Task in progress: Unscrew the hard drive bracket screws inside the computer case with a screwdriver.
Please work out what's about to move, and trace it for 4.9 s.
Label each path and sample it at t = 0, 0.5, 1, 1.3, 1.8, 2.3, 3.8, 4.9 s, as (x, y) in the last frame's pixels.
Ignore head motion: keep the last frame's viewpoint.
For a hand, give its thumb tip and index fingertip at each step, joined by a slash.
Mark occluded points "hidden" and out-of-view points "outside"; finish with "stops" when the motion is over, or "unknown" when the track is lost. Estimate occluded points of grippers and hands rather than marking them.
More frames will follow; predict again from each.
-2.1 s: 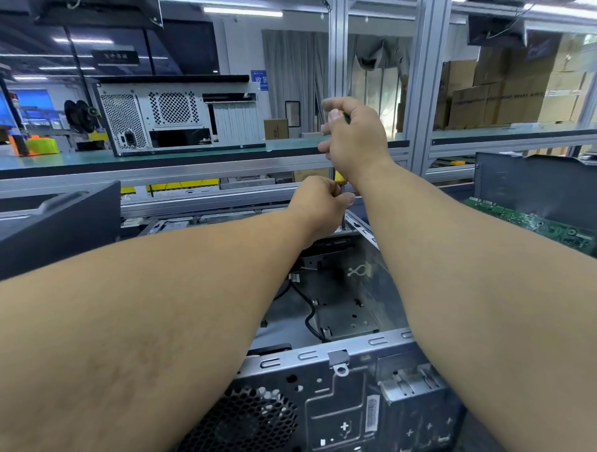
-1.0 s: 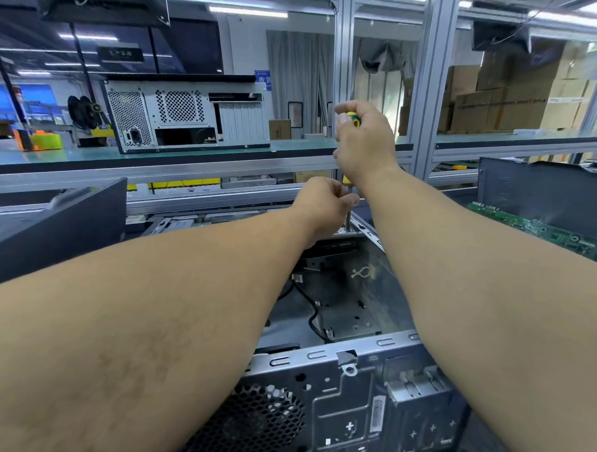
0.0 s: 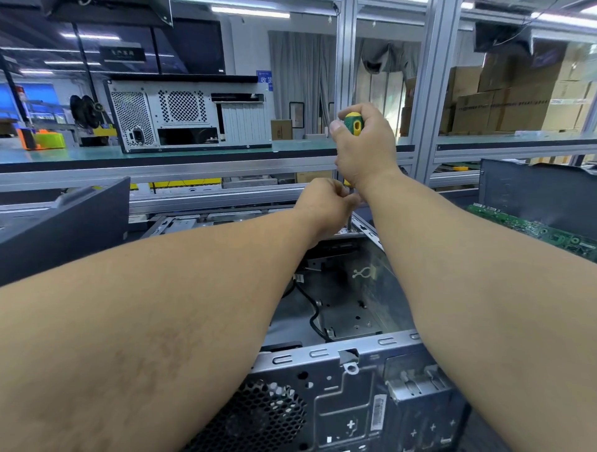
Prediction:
green and yellow screwdriver: (351, 168) (349, 168) (349, 168) (349, 169) (348, 170) (351, 166) (365, 135) (295, 173)
hard drive: (334, 250) (334, 250) (334, 250) (334, 250) (334, 250) (334, 250) (334, 250) (322, 248)
left hand: (358, 198)/(344, 206) (361, 195)/(348, 208) (361, 197)/(344, 206) (360, 199)/(340, 204) (360, 200)/(342, 204) (349, 204)/(348, 209) (285, 195)/(312, 195) (274, 157)/(278, 167)
right hand: (335, 121)/(340, 115) (330, 126)/(343, 115) (328, 128)/(343, 115) (327, 127)/(343, 114) (326, 129)/(343, 113) (336, 126)/(345, 115) (391, 83)/(400, 94) (324, 256)/(326, 240)

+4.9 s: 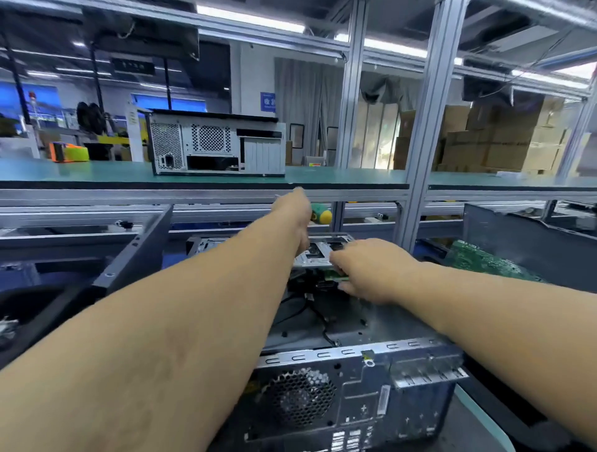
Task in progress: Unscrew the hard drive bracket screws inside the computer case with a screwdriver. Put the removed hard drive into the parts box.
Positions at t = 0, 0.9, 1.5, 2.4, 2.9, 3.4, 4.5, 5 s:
green and yellow screwdriver: (317, 213) (285, 242) (276, 225) (554, 334) (496, 352) (510, 359) (538, 323) (556, 326)
hard drive: (333, 274) (378, 243) (427, 211) (596, 355) (575, 366) (558, 368) (579, 369) (579, 369)
left hand: (302, 199)/(304, 207) (287, 242)/(283, 265) (279, 225)/(276, 251) (551, 308)/(554, 333) (495, 335)/(498, 361) (515, 341)/(505, 368) (462, 324)/(476, 321) unknown
right hand: (337, 282)/(339, 268) (342, 301)/(348, 291) (459, 205)/(481, 198) outside (595, 338)/outside (571, 352)/(584, 357) (524, 354)/(524, 342) (537, 353)/(540, 341)

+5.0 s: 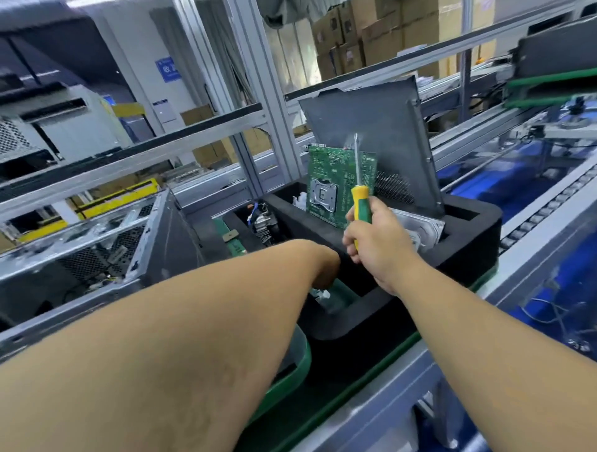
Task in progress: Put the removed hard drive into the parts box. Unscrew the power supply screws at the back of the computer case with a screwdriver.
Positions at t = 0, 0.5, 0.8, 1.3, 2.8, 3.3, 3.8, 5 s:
green and yellow screwdriver: (361, 198) (353, 199) (351, 200) (311, 202) outside outside outside outside
right hand: (352, 234)/(350, 220) (346, 235)/(342, 224) (343, 233)/(341, 227) (300, 219)/(311, 229) outside outside outside outside

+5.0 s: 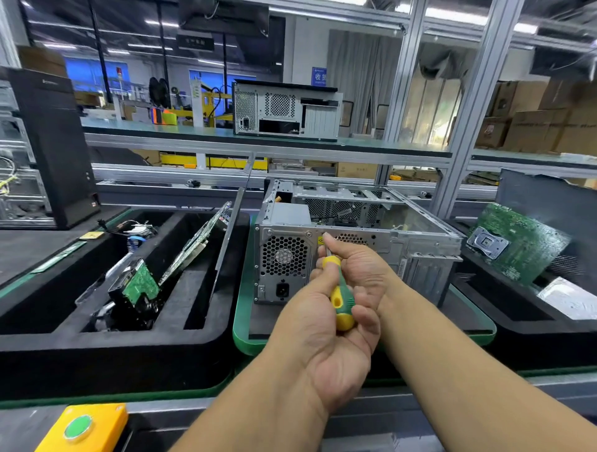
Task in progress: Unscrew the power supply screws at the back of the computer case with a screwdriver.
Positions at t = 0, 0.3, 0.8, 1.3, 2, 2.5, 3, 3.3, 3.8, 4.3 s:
green and yellow screwdriver: (335, 277) (333, 273) (332, 276) (330, 270) (334, 272) (333, 271) (334, 277) (332, 277) (327, 278) (368, 289)
left hand: (341, 255)/(354, 263) (332, 272)/(351, 260) (340, 253)/(341, 247) (320, 253)/(349, 257) (335, 259)/(370, 263) (330, 258)/(340, 242) (335, 253)/(342, 246) (330, 267)/(342, 256) (334, 276)/(355, 276) (374, 292)/(397, 297)
right hand: (317, 238)/(320, 252) (322, 240)/(309, 241) (316, 233)/(313, 243) (318, 235)/(312, 244) (321, 235)/(315, 246) (320, 240)/(306, 242) (318, 236)/(318, 244) (321, 231)/(315, 248) (315, 232)/(306, 234) (382, 249)/(372, 253)

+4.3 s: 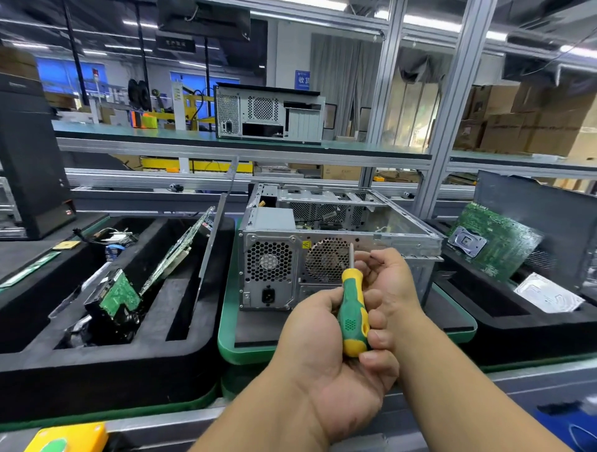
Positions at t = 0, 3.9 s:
green and yellow screwdriver: (353, 294) (383, 279)
right hand: (367, 252)/(356, 256) (362, 240)/(355, 251)

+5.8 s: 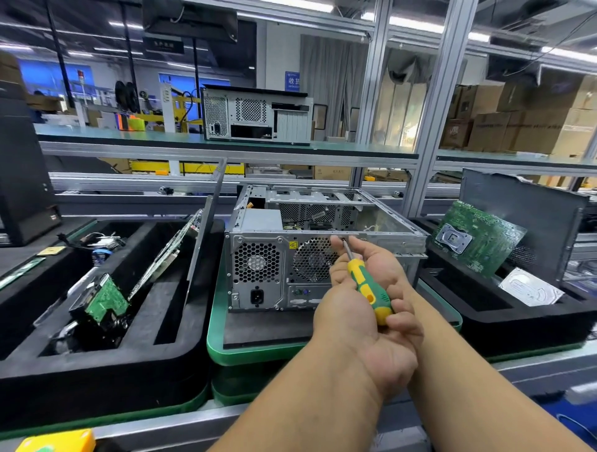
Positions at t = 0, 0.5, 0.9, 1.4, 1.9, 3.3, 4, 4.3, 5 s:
green and yellow screwdriver: (361, 275) (348, 284) (309, 324) (289, 332) (295, 332) (299, 329) (299, 322) (299, 320) (302, 330)
right hand: (343, 237)/(329, 242) (344, 243)/(338, 248) (333, 290)/(326, 293) (291, 290)/(273, 301) (291, 291)/(277, 299) (289, 286)/(282, 300) (286, 280)/(287, 301) (289, 288)/(281, 301) (287, 284)/(288, 305)

